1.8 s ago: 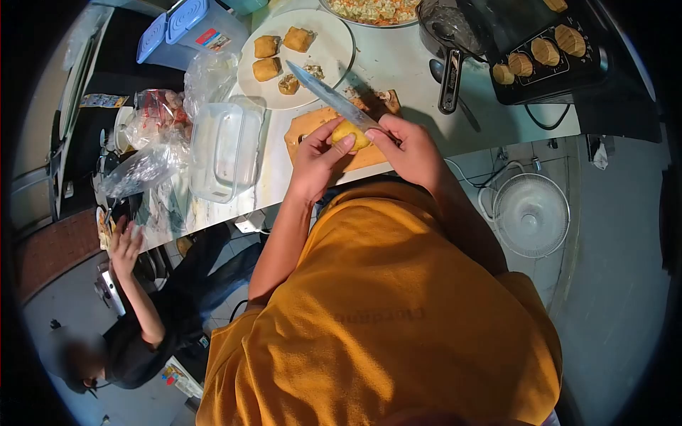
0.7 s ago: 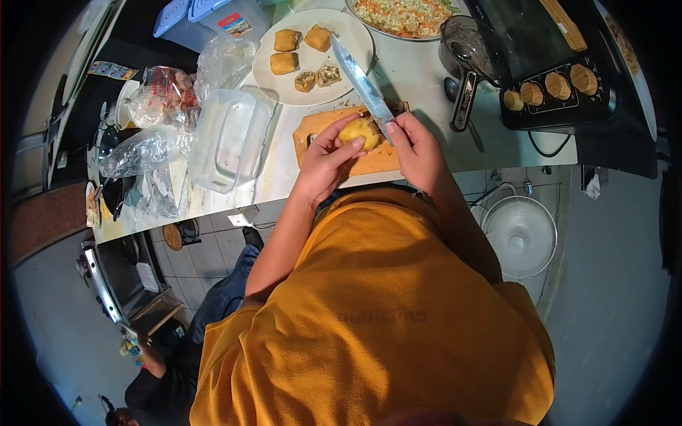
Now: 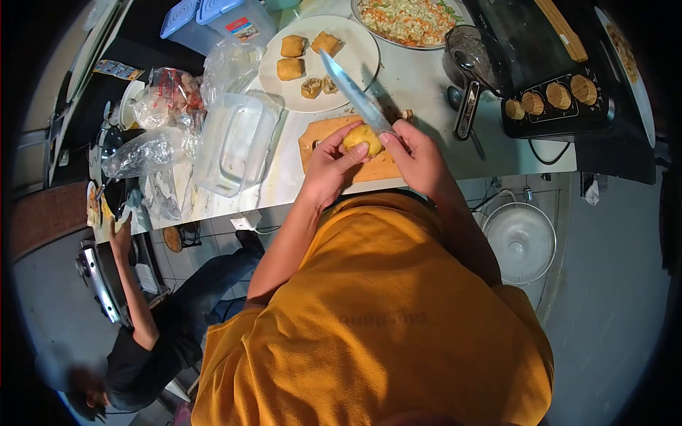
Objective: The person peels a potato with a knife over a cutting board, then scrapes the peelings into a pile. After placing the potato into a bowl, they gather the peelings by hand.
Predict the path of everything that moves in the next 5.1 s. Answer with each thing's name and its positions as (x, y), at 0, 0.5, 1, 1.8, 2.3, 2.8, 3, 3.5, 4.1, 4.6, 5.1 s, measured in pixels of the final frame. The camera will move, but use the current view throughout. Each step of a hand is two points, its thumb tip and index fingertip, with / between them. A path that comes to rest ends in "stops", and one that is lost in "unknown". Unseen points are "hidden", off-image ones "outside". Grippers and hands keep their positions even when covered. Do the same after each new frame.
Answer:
kitchen knife: (359, 98) (376, 94) (359, 100) (361, 101) (361, 98) (364, 93) (364, 95) (358, 109) (364, 107) (364, 107) (361, 112)
left hand: (366, 146)/(363, 126) (361, 141)/(362, 122) (363, 144)/(361, 124) (368, 146)/(365, 126) (364, 146)/(366, 128) (356, 138)/(369, 129) (359, 143)/(371, 131) (370, 151)/(367, 129) (376, 158)/(371, 133) (376, 154)/(369, 131) (378, 160)/(367, 131)
right hand: (385, 135)/(394, 141) (396, 132)/(399, 141) (387, 137)/(392, 141) (391, 135)/(395, 144) (388, 136)/(394, 141) (391, 135)/(393, 145) (388, 137)/(392, 143) (391, 145)/(399, 154) stops

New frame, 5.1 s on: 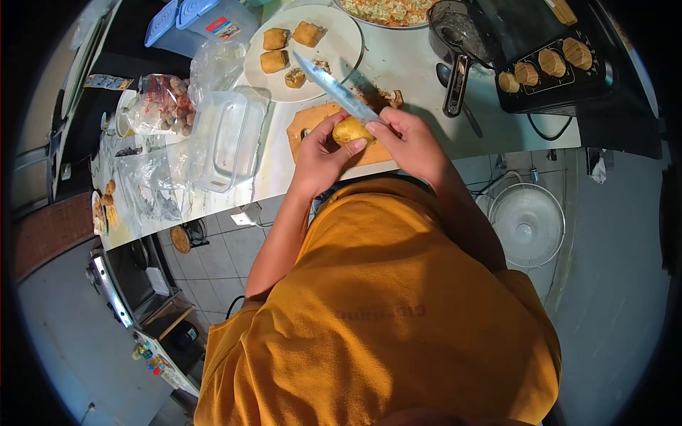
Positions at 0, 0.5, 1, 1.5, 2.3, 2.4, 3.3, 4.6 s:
kitchen knife: (342, 95) (338, 95) (352, 80) (340, 91) (342, 91) (334, 97) (349, 78) (350, 78)
left hand: (363, 142)/(352, 115) (360, 138)/(351, 114) (349, 133)/(348, 110) (351, 131)/(346, 108) (355, 134)/(355, 118) (353, 132)/(353, 116) (338, 113)/(347, 103) (355, 137)/(346, 112)
right hand: (371, 126)/(383, 137) (373, 125)/(382, 135) (373, 118)/(380, 129) (375, 126)/(383, 131) (376, 123)/(384, 127) (376, 126)/(387, 132) (376, 113)/(378, 124) (371, 114)/(375, 118)

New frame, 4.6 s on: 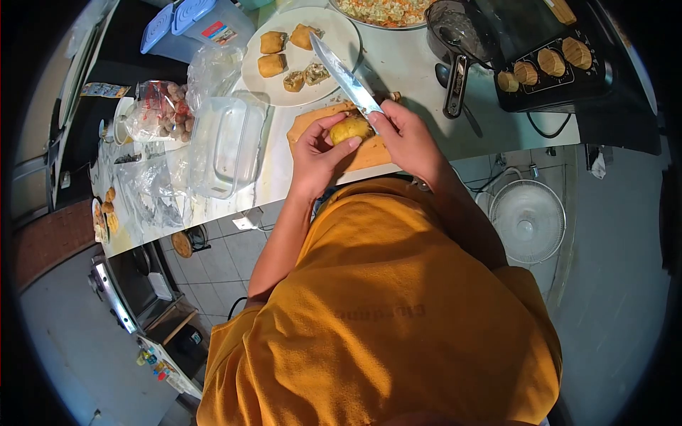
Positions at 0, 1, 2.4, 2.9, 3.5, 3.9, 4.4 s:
kitchen knife: (350, 82) (346, 81) (335, 86) (341, 86) (342, 87) (353, 75) (340, 90)
left hand: (356, 141)/(346, 116) (349, 129)/(344, 114) (336, 124)/(345, 121) (349, 139)/(342, 118) stops

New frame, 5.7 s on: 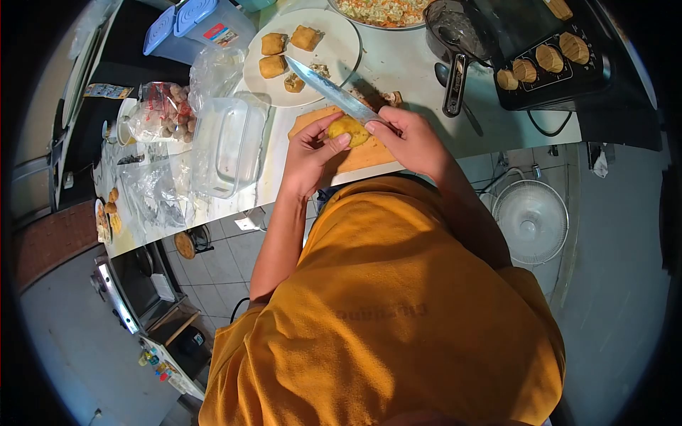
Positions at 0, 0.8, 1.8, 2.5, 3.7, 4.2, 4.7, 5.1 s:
yellow potato: (347, 131) (349, 131) (345, 117) (350, 117) (353, 127) (353, 130) (352, 136) (350, 143)
kitchen knife: (340, 97) (332, 101) (342, 79) (344, 74) (344, 83) (341, 87) (337, 97) (330, 111)
left hand: (347, 136)/(343, 117) (341, 130)/(343, 117) (342, 120)/(342, 108) (336, 116)/(348, 104) (347, 127)/(351, 113) (350, 130)/(350, 115) (346, 137)/(347, 121) (346, 143)/(346, 126)
right hand: (371, 125)/(383, 134) (372, 126)/(379, 128) (371, 115)/(378, 119) (371, 111)/(377, 117) (370, 113)/(379, 124) (367, 116)/(379, 127) (369, 124)/(381, 134) (367, 135)/(378, 140)

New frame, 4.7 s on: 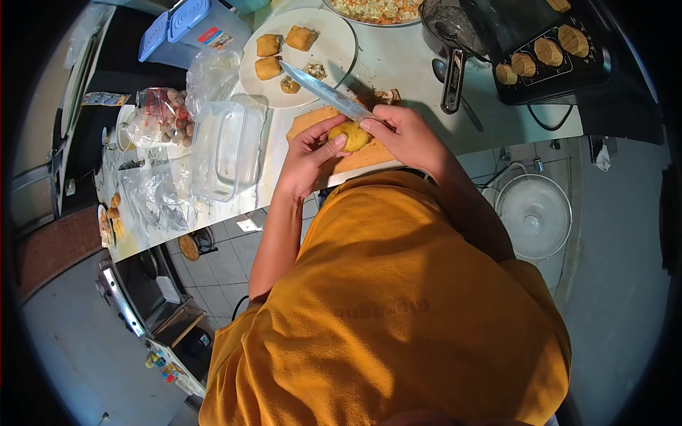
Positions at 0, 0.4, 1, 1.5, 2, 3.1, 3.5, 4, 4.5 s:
kitchen knife: (334, 97) (327, 111) (353, 78) (331, 84) (331, 92) (336, 95) (328, 92) (319, 98) (326, 85)
left hand: (343, 137)/(345, 120) (344, 144)/(343, 126) (342, 140)/(341, 116) (330, 131)/(341, 110) (334, 138)/(346, 120) (340, 140)/(347, 122) (328, 134)/(342, 119) (324, 125)/(342, 115) (330, 120)/(351, 120)
right hand: (366, 124)/(379, 133) (364, 135)/(376, 139) (372, 116)/(376, 125) (369, 122)/(372, 125) (366, 127)/(372, 131) (363, 126)/(372, 134) (362, 122)/(368, 126) (360, 127)/(368, 133) (363, 121)/(367, 122)

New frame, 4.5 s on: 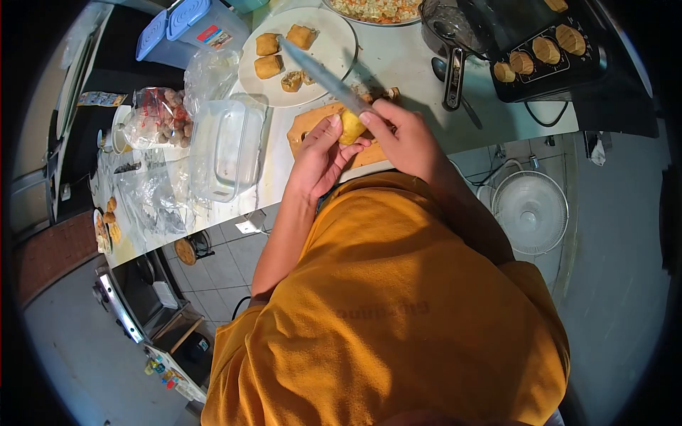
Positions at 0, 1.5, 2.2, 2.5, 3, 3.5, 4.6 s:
kitchen knife: (330, 82) (348, 74) (330, 97) (337, 81) (328, 93) (336, 83) (335, 80)
left hand: (334, 117)/(354, 117) (337, 118)/(352, 97) (354, 136)/(344, 106) (350, 129)/(347, 104) (337, 123)/(339, 101) (348, 124)/(347, 105) (342, 121)/(347, 109)
right hand: (368, 118)/(371, 119) (372, 114)/(371, 116) (378, 121)/(385, 125) (380, 115)/(387, 119) stops

